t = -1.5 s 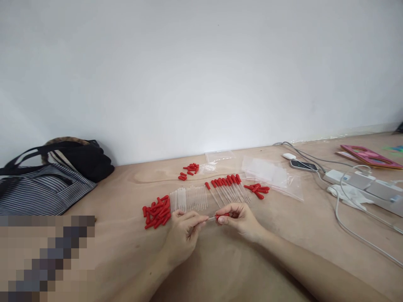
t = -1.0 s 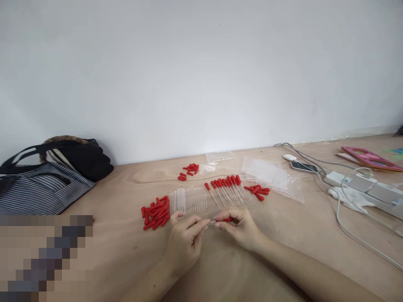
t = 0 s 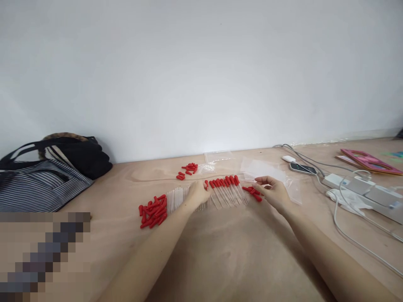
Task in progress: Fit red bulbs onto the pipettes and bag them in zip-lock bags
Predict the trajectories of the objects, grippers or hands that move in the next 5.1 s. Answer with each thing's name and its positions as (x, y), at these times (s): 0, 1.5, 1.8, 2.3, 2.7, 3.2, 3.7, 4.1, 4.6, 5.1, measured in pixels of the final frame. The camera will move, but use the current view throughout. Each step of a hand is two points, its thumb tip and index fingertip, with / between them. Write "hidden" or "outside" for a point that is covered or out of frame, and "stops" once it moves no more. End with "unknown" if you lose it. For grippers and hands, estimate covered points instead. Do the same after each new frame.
red rubber bulb: hidden hidden hidden hidden (256, 188) (220, 215) (222, 218) (223, 220) (223, 222) (226, 223)
clear glass pipette: hidden hidden hidden (199, 210) (198, 211) (206, 219) (209, 219) (209, 220) (209, 223) (210, 224)
left hand: (210, 193)/(210, 192) (205, 194)/(204, 192) (206, 193)/(206, 193) (205, 204)/(200, 214) (199, 214)/(199, 215) (198, 220)/(202, 221) (197, 223)/(210, 220) (195, 226)/(210, 222) (193, 229)/(210, 223) (197, 232)/(213, 225)
right hand: (253, 185)/(255, 182) (262, 189)/(262, 191) (259, 193)/(259, 195) (254, 193)/(252, 192) (250, 192)/(248, 192) (218, 220)/(216, 216) (219, 223)/(218, 218) (217, 227)/(217, 220) (215, 228)/(212, 224) (213, 230)/(211, 227)

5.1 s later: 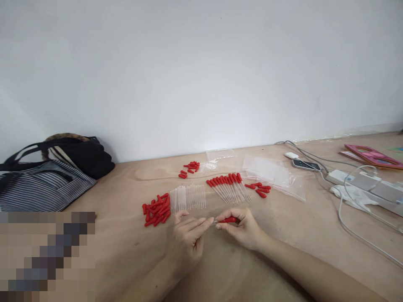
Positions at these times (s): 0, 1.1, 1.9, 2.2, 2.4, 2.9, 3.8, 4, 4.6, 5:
red rubber bulb: (229, 220) (231, 216) (229, 216) (204, 193) hidden hidden hidden hidden (206, 173) (206, 178)
clear glass pipette: (213, 221) (214, 220) (215, 222) (209, 193) hidden hidden hidden hidden (206, 183) (211, 187)
left hand: (201, 229)/(217, 222) (207, 227)/(217, 222) (210, 225)/(217, 225) (208, 196)/(210, 199) (212, 193)/(211, 192) (211, 189)/(210, 185) (209, 187)/(208, 180) (208, 186)/(206, 177) (205, 184)/(203, 174) (209, 188)/(210, 186)
right hand: (216, 227)/(215, 224) (217, 226)/(218, 218) (224, 226)/(218, 208) (247, 188)/(246, 187) (252, 187)/(250, 187) (253, 188)/(249, 188) (253, 188)/(249, 188) (253, 188)/(250, 188) (216, 191)/(219, 192) (218, 192)/(223, 194)

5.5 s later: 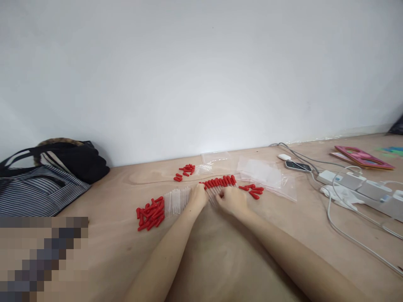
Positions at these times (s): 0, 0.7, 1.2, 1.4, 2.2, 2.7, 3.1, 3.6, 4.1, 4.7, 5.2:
red rubber bulb: hidden (260, 192) (260, 193) (243, 196) (214, 216) (217, 221) (218, 224) (215, 215) (211, 179) (213, 181) hidden
clear glass pipette: hidden hidden hidden (201, 192) (202, 218) (205, 222) (206, 226) (204, 223) hidden hidden hidden
left hand: (204, 193)/(207, 192) (200, 196)/(197, 195) (203, 195)/(200, 195) (198, 198)/(199, 206) (195, 222)/(204, 221) (193, 227)/(206, 223) (194, 230)/(206, 225) (199, 225)/(205, 227) (215, 190)/(213, 184) (215, 187)/(213, 186) (199, 199)/(196, 198)
right hand: (219, 194)/(222, 199) (255, 194)/(258, 198) (252, 194)/(256, 199) (241, 199)/(244, 198) (212, 221)/(211, 218) (211, 227)/(211, 222) (210, 230)/(208, 227) (216, 221)/(216, 195) (249, 183)/(250, 185) (257, 190)/(257, 190) (257, 193)/(258, 194)

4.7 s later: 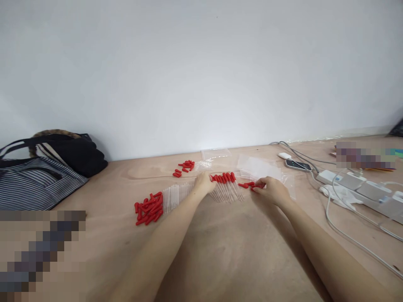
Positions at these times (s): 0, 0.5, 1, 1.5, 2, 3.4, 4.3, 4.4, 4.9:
red rubber bulb: hidden (258, 188) (253, 183) (212, 198) (209, 205) (210, 199) hidden hidden hidden
left hand: (213, 184)/(211, 182) (198, 195)/(195, 194) (200, 194)/(197, 192) (191, 208)/(195, 209) (192, 212)/(199, 212) (196, 214)/(201, 216) (211, 193)/(212, 191) (212, 192)/(211, 190) (193, 194)/(192, 196)
right hand: (255, 188)/(255, 187) (255, 190)/(257, 191) (255, 186)/(256, 186) (211, 202)/(211, 200) (209, 209)/(207, 207) (217, 210)/(219, 185) (250, 187)/(250, 187) (248, 187)/(246, 187) (245, 187)/(248, 188)

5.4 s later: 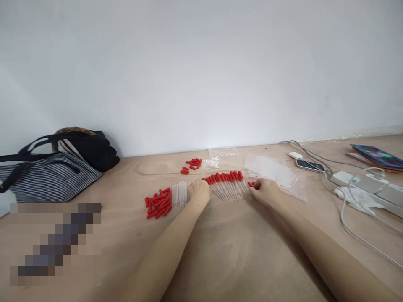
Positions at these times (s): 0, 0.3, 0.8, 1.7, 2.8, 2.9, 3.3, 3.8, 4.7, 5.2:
red rubber bulb: (255, 185) (246, 186) (220, 205) (223, 209) (225, 210) (219, 200) (203, 179) (205, 177) (207, 177) (202, 181)
clear glass pipette: hidden (204, 186) (208, 206) (211, 209) (213, 215) (208, 207) (207, 194) (210, 193) (213, 191) (210, 192)
left hand: (206, 190)/(204, 190) (204, 190)/(203, 195) (201, 209)/(206, 208) (199, 212)/(211, 210) (206, 217)/(214, 217) (206, 211)/(210, 213) (207, 192)/(207, 191) (210, 188)/(210, 189) (211, 188)/(211, 187) (209, 184)/(210, 184)
right hand: (253, 187)/(254, 193) (245, 190)/(241, 188) (219, 210)/(215, 205) (219, 214)/(219, 210) (218, 223)/(215, 202) (225, 213)/(224, 187) (253, 181)/(253, 182) (253, 185)/(252, 188) (246, 189)/(250, 197) (266, 182)/(262, 182)

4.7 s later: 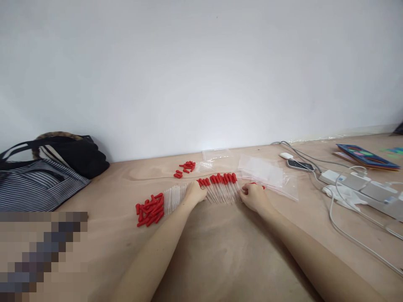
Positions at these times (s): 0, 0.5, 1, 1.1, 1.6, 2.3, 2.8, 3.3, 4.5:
red rubber bulb: hidden (256, 187) (255, 188) (254, 187) (249, 185) (212, 208) (212, 209) (215, 209) (217, 211)
clear glass pipette: hidden hidden hidden hidden hidden (193, 205) (194, 206) (197, 208) (200, 211)
left hand: (206, 192)/(205, 191) (203, 188)/(204, 188) (191, 198)/(197, 201) (192, 199)/(197, 203) (194, 199)/(197, 201) (183, 202)/(175, 203) (186, 204)/(178, 205) (189, 206)/(179, 204) (194, 211)/(186, 214)
right hand: (241, 191)/(244, 200) (260, 184)/(256, 184) (258, 189)/(259, 190) (258, 189)/(258, 189) (254, 184)/(254, 186) (208, 212)/(206, 209) (207, 213)/(207, 211) (211, 211)/(209, 212) (208, 215)/(206, 215)

